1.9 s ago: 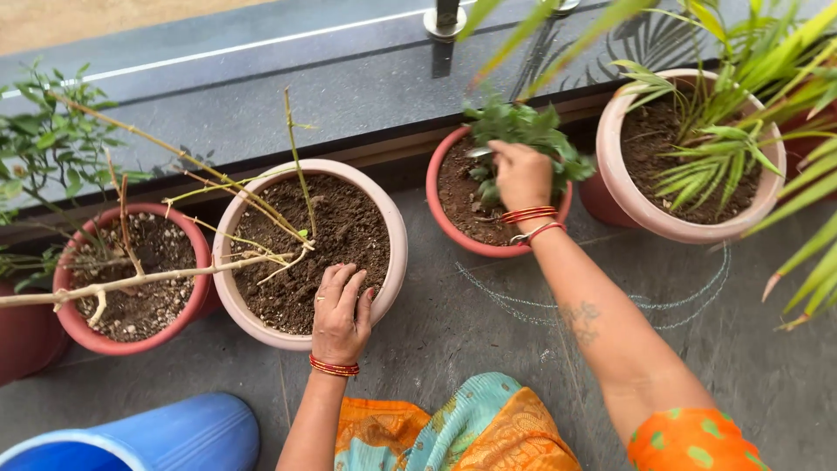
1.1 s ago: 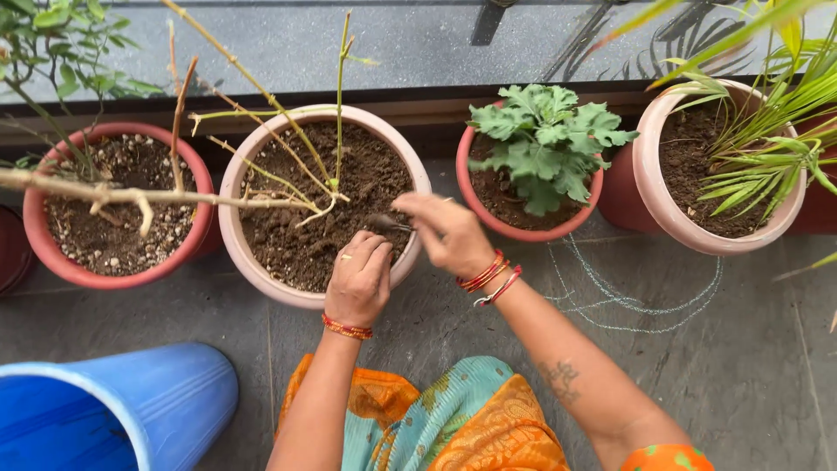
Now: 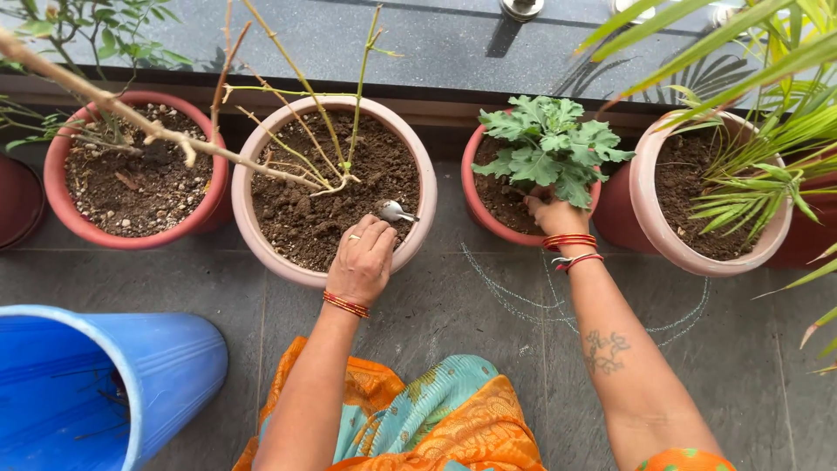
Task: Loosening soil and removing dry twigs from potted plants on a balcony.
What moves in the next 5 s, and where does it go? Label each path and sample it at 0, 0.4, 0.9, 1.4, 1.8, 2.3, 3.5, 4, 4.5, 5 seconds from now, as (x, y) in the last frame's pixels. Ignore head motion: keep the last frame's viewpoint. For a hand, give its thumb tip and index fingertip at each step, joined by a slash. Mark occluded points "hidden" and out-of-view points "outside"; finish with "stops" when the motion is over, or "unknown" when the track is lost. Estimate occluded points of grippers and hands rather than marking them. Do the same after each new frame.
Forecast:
left hand: (391, 241)/(391, 228) (390, 245)/(394, 231) (399, 256)/(402, 244) (494, 239)/(505, 233) (510, 201)/(521, 198) (506, 209)/(507, 200) (218, 353)/(217, 343) (480, 245)/(480, 232) (510, 133)/(508, 120) (603, 207)/(589, 191)
right hand: (526, 200)/(536, 195) (486, 210)/(487, 205) (125, 406)/(84, 401) (535, 206)/(531, 197) (530, 216)/(537, 191) (519, 210)/(522, 202) (452, 252)/(448, 245) (617, 125)/(603, 125) (569, 176)/(552, 165) (614, 176)/(599, 161)

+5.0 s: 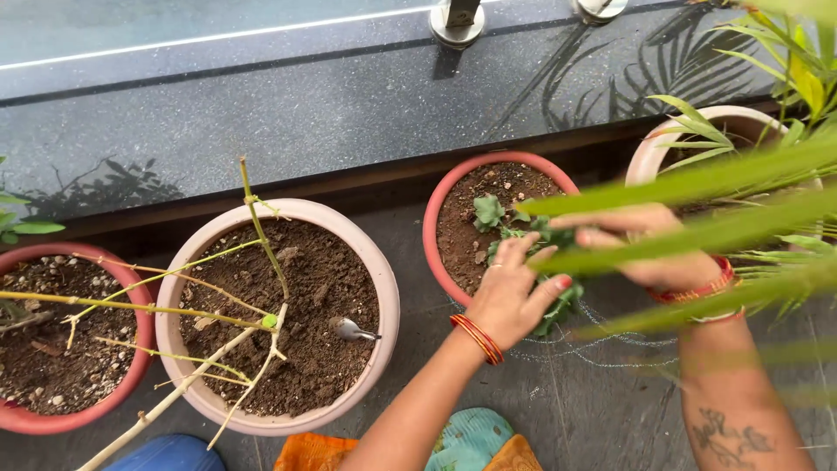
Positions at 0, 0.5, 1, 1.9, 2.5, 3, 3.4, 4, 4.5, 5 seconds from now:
small metal spoon: (354, 331) (354, 331) (354, 331) (354, 331) (348, 314) (451, 275) hidden hidden hidden hidden
left hand: (566, 282)/(551, 249) (554, 318)/(532, 266) (436, 350)/(431, 320) (260, 409)/(260, 397) (225, 376)/(220, 366) (326, 354)/(324, 346) (371, 346)/(364, 330) (394, 385)/(373, 334) (404, 400)/(376, 336) (396, 399)/(373, 335)
right hand: (575, 246)/(555, 227) (476, 220)/(467, 210) (447, 206)/(444, 197) outside (362, 327)/(345, 309) (467, 288)/(463, 276) (539, 291)/(530, 284) (529, 268)/(529, 263) (484, 260)/(489, 256) (483, 225)/(482, 215)

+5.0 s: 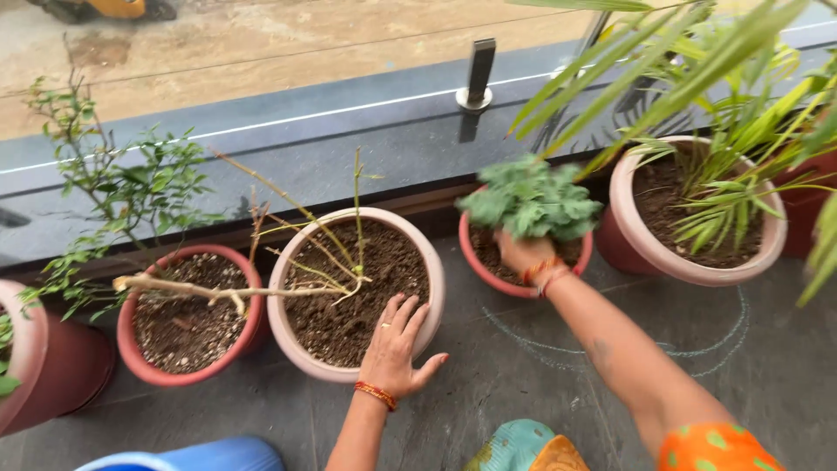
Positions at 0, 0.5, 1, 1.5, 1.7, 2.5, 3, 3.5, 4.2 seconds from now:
small metal spoon: hidden hidden (447, 282) (347, 339) (345, 338) (248, 287) hidden hidden (258, 304)
blue plastic bucket: (190, 458) (190, 458) (190, 458) outside outside outside stops
left hand: (444, 355)/(423, 303) (442, 355)/(422, 302) (420, 373)/(404, 336) (347, 470)/(307, 446) (341, 450)/(305, 446) (206, 402)/(181, 390) (262, 356)/(171, 347) (258, 359)/(164, 351) (278, 360)/(182, 359)
right hand: (500, 232)/(498, 225) (565, 260)/(565, 252) (461, 295)/(454, 282) (349, 351)/(335, 342) (346, 349)/(337, 341) (245, 299)/(234, 293) (244, 263)/(226, 259) (250, 266)/(240, 261) (265, 340)/(250, 304)

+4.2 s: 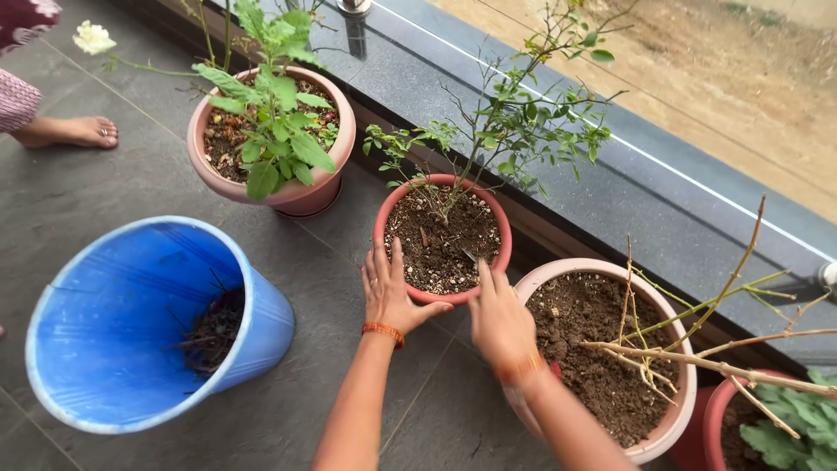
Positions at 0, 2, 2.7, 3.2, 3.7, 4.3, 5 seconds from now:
small metal spoon: (471, 258) (488, 230) stops
left hand: (449, 315)/(392, 241) (294, 438)/(209, 413) (493, 422)/(498, 375) outside outside unknown
right hand: (470, 299)/(484, 261) (516, 400)/(526, 354) (498, 386)/(510, 347) outside outside outside (446, 420)/(453, 371)

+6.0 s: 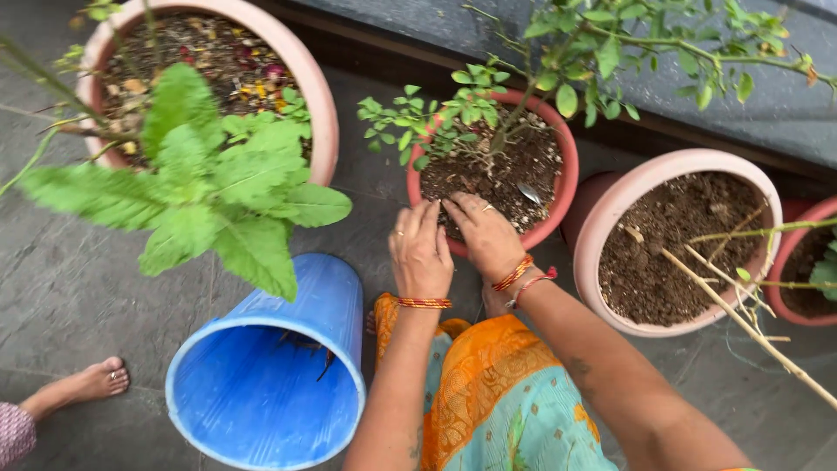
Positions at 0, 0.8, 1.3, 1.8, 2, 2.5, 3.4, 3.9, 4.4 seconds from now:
small metal spoon: (530, 194) hidden hidden hidden hidden (505, 222) (513, 139) (500, 204) (509, 225)
left hand: (440, 228)/(432, 200) (451, 219)/(441, 173) (442, 234)/(443, 196) (452, 222)/(455, 163) (466, 248)/(459, 190) (443, 253)/(444, 206) (458, 199)/(448, 151) (473, 248)/(460, 204) (484, 242)/(477, 200)
right hand: (463, 232)/(449, 201) (489, 194)/(466, 153) (501, 212)/(491, 173) (473, 209)/(458, 160) (469, 245)/(479, 189) (512, 241)/(511, 205) (525, 141)/(528, 133) (515, 209)/(513, 203) (526, 226)/(523, 217)

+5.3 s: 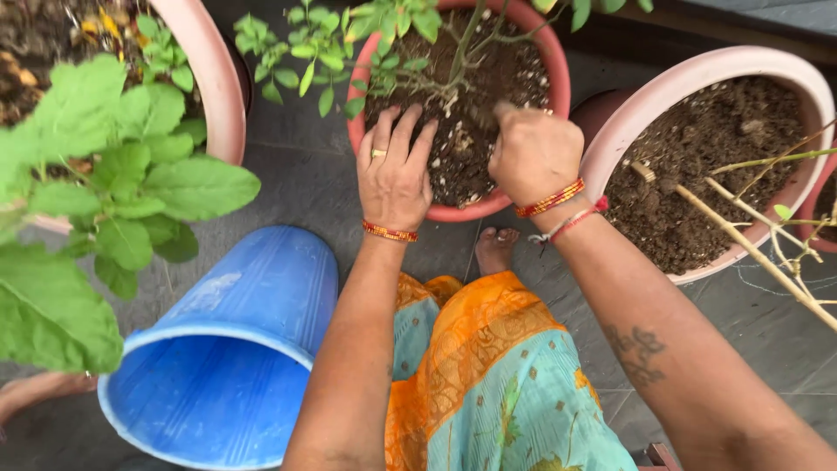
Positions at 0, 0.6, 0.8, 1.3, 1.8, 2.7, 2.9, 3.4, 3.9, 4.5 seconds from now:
small metal spoon: (492, 120) (465, 105) hidden hidden hidden hidden hidden hidden hidden hidden
left hand: (417, 160)/(430, 121) (413, 160)/(425, 121) (419, 164)/(431, 123) (423, 128)/(424, 67) (419, 158)/(402, 103) (438, 169)/(450, 143) (434, 167)/(447, 140) (423, 166)/(434, 137) (391, 168)/(388, 167) (384, 195)/(385, 184)
right hand: (510, 126)/(504, 111) (485, 102)/(475, 81) (498, 140)/(487, 116) (481, 46)/(464, 29) (501, 76)/(482, 52) (552, 95)/(541, 63) (546, 114)/(540, 94) (535, 53)/(526, 42) (475, 158)/(451, 130) (391, 189)/(374, 142)

